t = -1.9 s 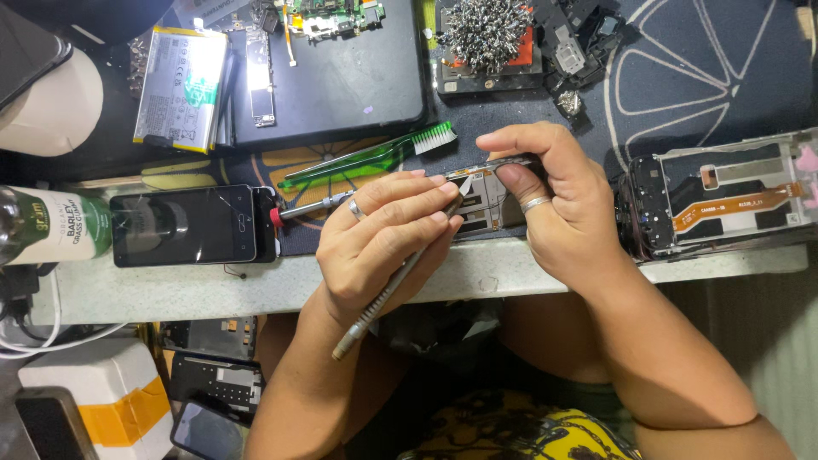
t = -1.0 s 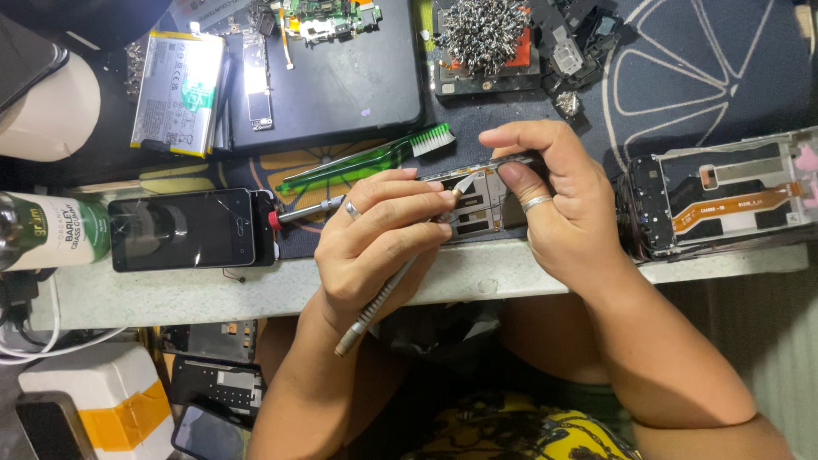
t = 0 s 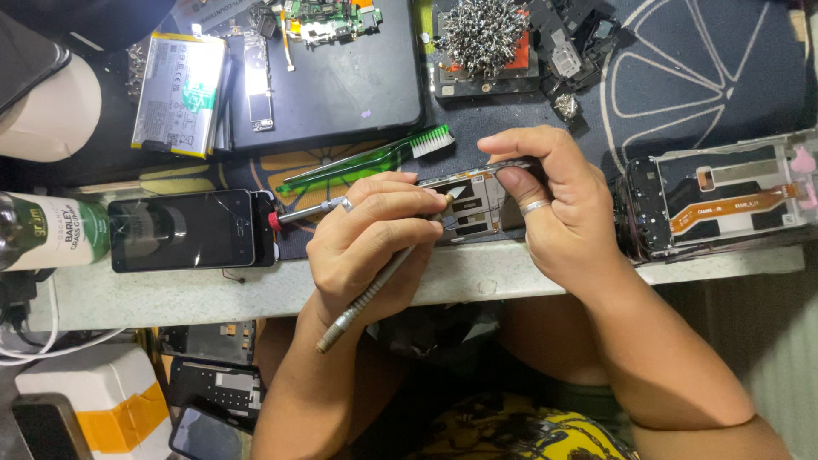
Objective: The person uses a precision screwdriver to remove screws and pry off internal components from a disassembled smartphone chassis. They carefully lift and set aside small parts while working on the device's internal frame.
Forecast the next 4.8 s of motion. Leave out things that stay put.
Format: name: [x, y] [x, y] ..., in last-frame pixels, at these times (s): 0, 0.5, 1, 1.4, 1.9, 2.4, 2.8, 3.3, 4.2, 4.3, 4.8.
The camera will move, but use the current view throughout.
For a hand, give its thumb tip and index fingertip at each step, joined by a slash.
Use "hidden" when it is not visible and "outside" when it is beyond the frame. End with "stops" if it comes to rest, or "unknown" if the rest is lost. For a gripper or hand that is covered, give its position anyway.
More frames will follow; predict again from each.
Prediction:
metal precision knife: [390, 268] [388, 267] [389, 266] [393, 268] [391, 268] [391, 268] [390, 266] [390, 268] [404, 275] stops
left hand: [443, 223]/[430, 223] [440, 225]/[430, 222] [436, 226]/[431, 222] [442, 225]/[435, 225] [443, 224]/[433, 225] [442, 225]/[432, 225] [443, 222]/[430, 222] [446, 225]/[433, 223] [450, 236]/[441, 231] stops
right hand: [504, 167]/[493, 147] [505, 166]/[494, 145] [506, 166]/[495, 146] [506, 167]/[492, 144] [490, 178]/[491, 145] [488, 181]/[489, 147] [493, 181]/[491, 147] [491, 182]/[492, 146] [483, 187]/[488, 164] [482, 187]/[487, 167] [483, 187]/[494, 175]

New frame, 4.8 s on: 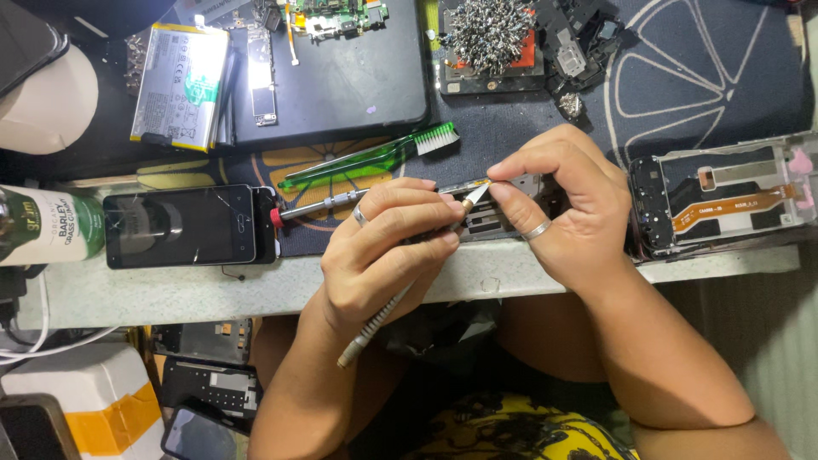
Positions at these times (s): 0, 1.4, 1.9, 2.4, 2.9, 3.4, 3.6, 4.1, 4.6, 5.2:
metal precision knife: [410, 277] [382, 288] [387, 289] [379, 285] [378, 286] [415, 299] [427, 307] [383, 275] [391, 283] [421, 302]
left hand: [459, 235]/[450, 233] [447, 229]/[409, 240] [451, 238]/[412, 244] [454, 236]/[415, 238] [457, 237]/[415, 240] [454, 224]/[439, 245] [459, 242]/[447, 255] [452, 227]/[423, 230] [447, 228]/[426, 237] [462, 228]/[445, 250]
right hand: [492, 184]/[505, 172] [484, 187]/[495, 170] [485, 194]/[494, 176] [484, 198]/[494, 180] [483, 204]/[493, 183] [488, 186]/[492, 176] [488, 186]/[494, 175] [488, 190]/[496, 179] [487, 194]/[493, 183] [490, 187]/[498, 177]

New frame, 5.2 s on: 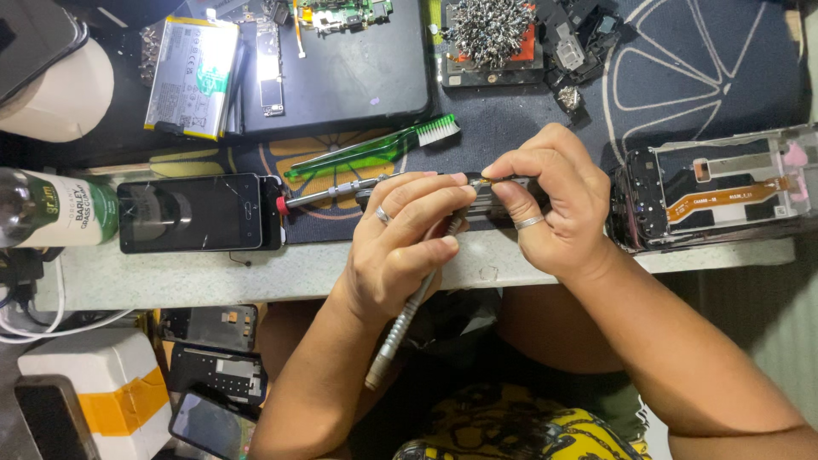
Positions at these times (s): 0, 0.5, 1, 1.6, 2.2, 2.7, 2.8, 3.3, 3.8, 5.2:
metal precision knife: [423, 287] [387, 275] [388, 268] [423, 297] [404, 276] [447, 298] [430, 296] [455, 294] [439, 297] [413, 254]
left hand: [464, 217]/[446, 236] [456, 225]/[423, 226] [461, 227]/[428, 223] [467, 224]/[445, 241] [466, 221]/[437, 229] [473, 244]/[455, 253] [472, 228]/[453, 238] [472, 244]/[452, 258] [463, 243]/[454, 235] [439, 196]/[422, 208]
right hand: [493, 179]/[501, 169] [489, 189]/[495, 179] [488, 194]/[493, 185] [487, 190]/[493, 181] [492, 187]/[496, 180] [491, 183]/[498, 174] [491, 186]/[494, 178] [489, 182]/[496, 174] [490, 184]/[494, 173] [481, 176]/[492, 162]

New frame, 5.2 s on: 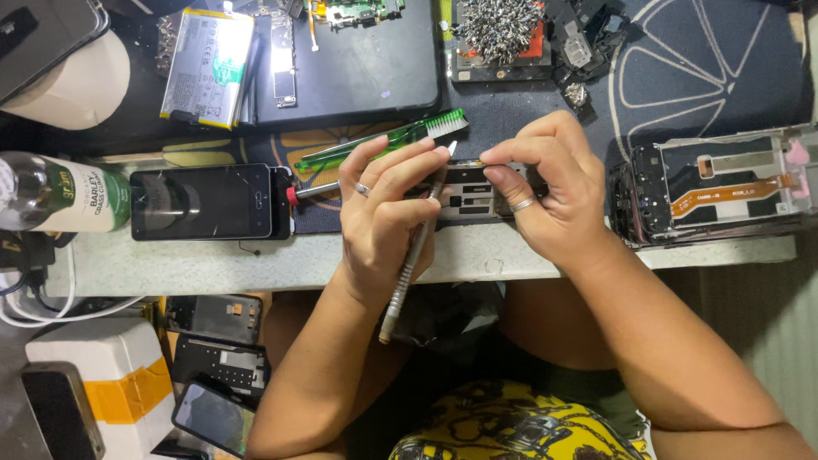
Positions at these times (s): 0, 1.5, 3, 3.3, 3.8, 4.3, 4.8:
metal precision knife: [417, 245] [434, 241] [392, 258] [412, 233] [404, 233] [411, 230] [422, 248]
silver smartphone chassis: [469, 193] [469, 184] [474, 196] [482, 195] [474, 200] [472, 214] [449, 234]
left hand: [442, 188]/[426, 198] [437, 187]/[436, 210] [411, 185]/[403, 189] [453, 189]/[442, 155] [450, 193]/[444, 163] [450, 187]/[439, 180] [429, 206]/[426, 201]
right hand: [483, 170]/[494, 155] [485, 188]/[493, 182] [520, 141]/[518, 104] [525, 143]/[528, 105] [510, 150]/[514, 119] [501, 162]/[502, 137] [470, 191]/[476, 170]

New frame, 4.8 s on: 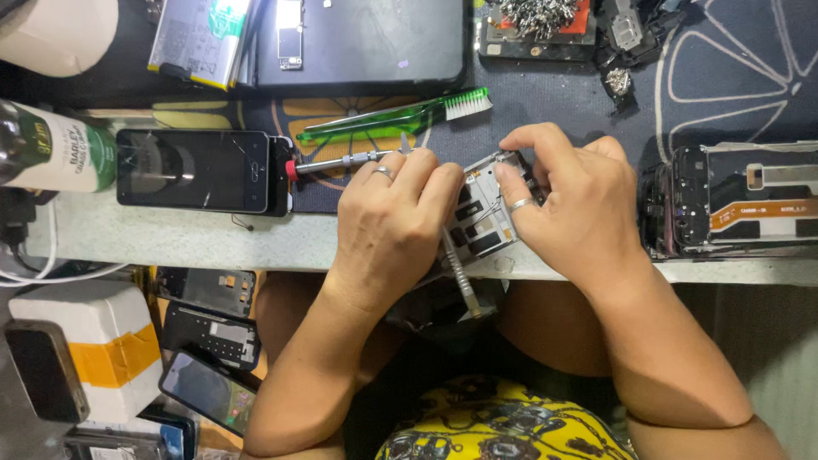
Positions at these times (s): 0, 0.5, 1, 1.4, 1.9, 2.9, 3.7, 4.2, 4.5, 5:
metal precision knife: [442, 230] [422, 233] [426, 233] [431, 237] [436, 239] [429, 234] [448, 264] [440, 235] [441, 233] [422, 231]
silver smartphone chassis: [473, 217] [458, 229] [458, 233] [462, 231] [466, 225] [477, 227] [507, 195] stops
left hand: [454, 185]/[452, 179] [450, 191]/[445, 182] [451, 195]/[446, 186] [450, 207]/[451, 196] [449, 207]/[460, 191] [472, 191]/[469, 177] [478, 235]/[482, 212] [469, 209]/[475, 189] [460, 205]/[474, 184] [462, 199]/[465, 173]
right hand: [498, 172]/[508, 149] [492, 185]/[479, 160] [482, 184]/[477, 177] [491, 188]/[486, 180] [497, 198]/[483, 178] [503, 176]/[503, 167] [577, 231]/[580, 216] [512, 291]/[509, 246] [536, 268]/[510, 242] [522, 267]/[501, 247]

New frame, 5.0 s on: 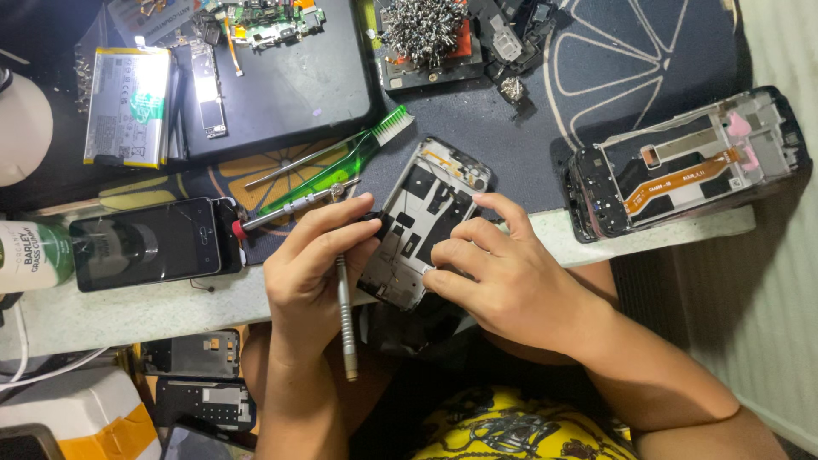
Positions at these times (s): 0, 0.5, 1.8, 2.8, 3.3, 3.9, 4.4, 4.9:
metal precision knife: [343, 281] [308, 291] [286, 284] [304, 360] [342, 365] [397, 377] [388, 376] [379, 378]
silver smartphone chassis: [423, 222] [426, 218] [419, 224] [409, 225] [407, 225] [399, 224] [391, 227] [390, 227]
left hand: [378, 240]/[372, 218] [359, 241]/[358, 222] [331, 250]/[323, 216] [354, 311]/[339, 293] [380, 318]/[370, 313] [409, 332]/[406, 319] [401, 331]/[399, 318] [400, 330]/[395, 320]
right hand: [454, 289]/[429, 276] [447, 291]/[422, 277] [441, 295]/[420, 282] [423, 283]/[415, 268] [423, 286]/[414, 268] [439, 285]/[422, 273] [428, 281]/[419, 257] [425, 284]/[418, 259]

